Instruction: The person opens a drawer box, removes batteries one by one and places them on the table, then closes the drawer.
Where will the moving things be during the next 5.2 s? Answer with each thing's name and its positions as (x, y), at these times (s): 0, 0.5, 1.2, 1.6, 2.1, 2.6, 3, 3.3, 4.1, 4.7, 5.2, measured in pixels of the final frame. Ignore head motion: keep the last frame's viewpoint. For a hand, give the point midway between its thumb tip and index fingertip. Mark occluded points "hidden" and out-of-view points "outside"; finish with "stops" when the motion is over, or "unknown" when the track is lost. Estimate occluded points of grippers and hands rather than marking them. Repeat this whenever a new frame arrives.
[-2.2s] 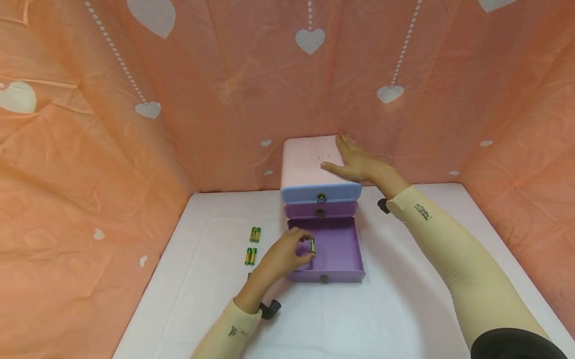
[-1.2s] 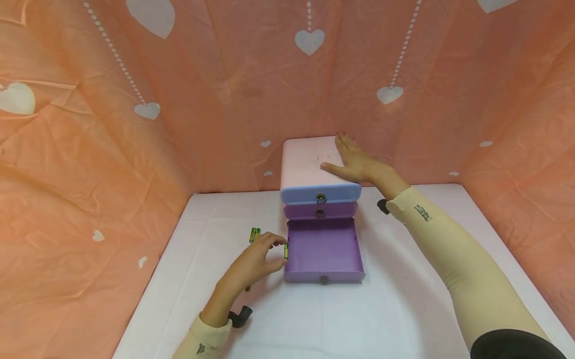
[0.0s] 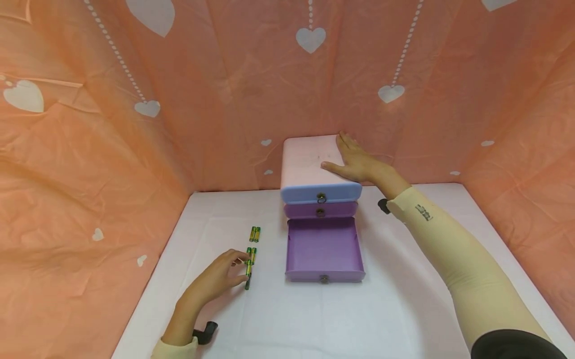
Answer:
green and yellow battery: (249, 268) (243, 275) (244, 280) stops
left hand: (245, 270) (240, 278) (240, 283) (241, 283) (240, 282) (248, 271) (266, 269) (282, 276) (310, 292) (316, 294) (319, 295)

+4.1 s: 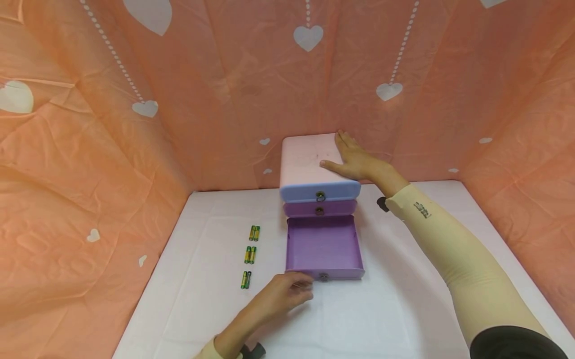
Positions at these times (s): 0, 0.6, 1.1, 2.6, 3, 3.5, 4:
left hand: (310, 291) (316, 292) (319, 293) (320, 288) stops

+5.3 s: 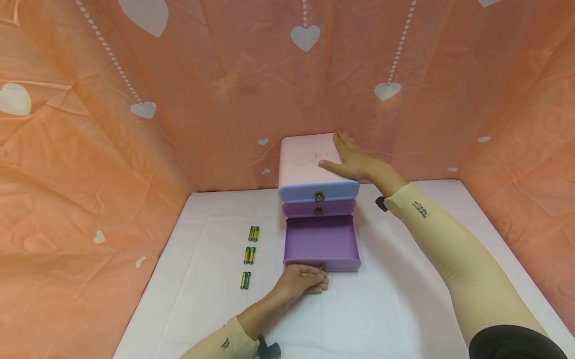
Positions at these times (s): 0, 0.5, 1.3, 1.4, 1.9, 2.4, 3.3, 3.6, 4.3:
purple plastic drawer: (322, 244) (321, 240) (320, 235) (321, 234) (321, 231) (320, 228) (319, 225) stops
left hand: (321, 277) (322, 269) (321, 256) (321, 255) (322, 249) (322, 244) (321, 236) stops

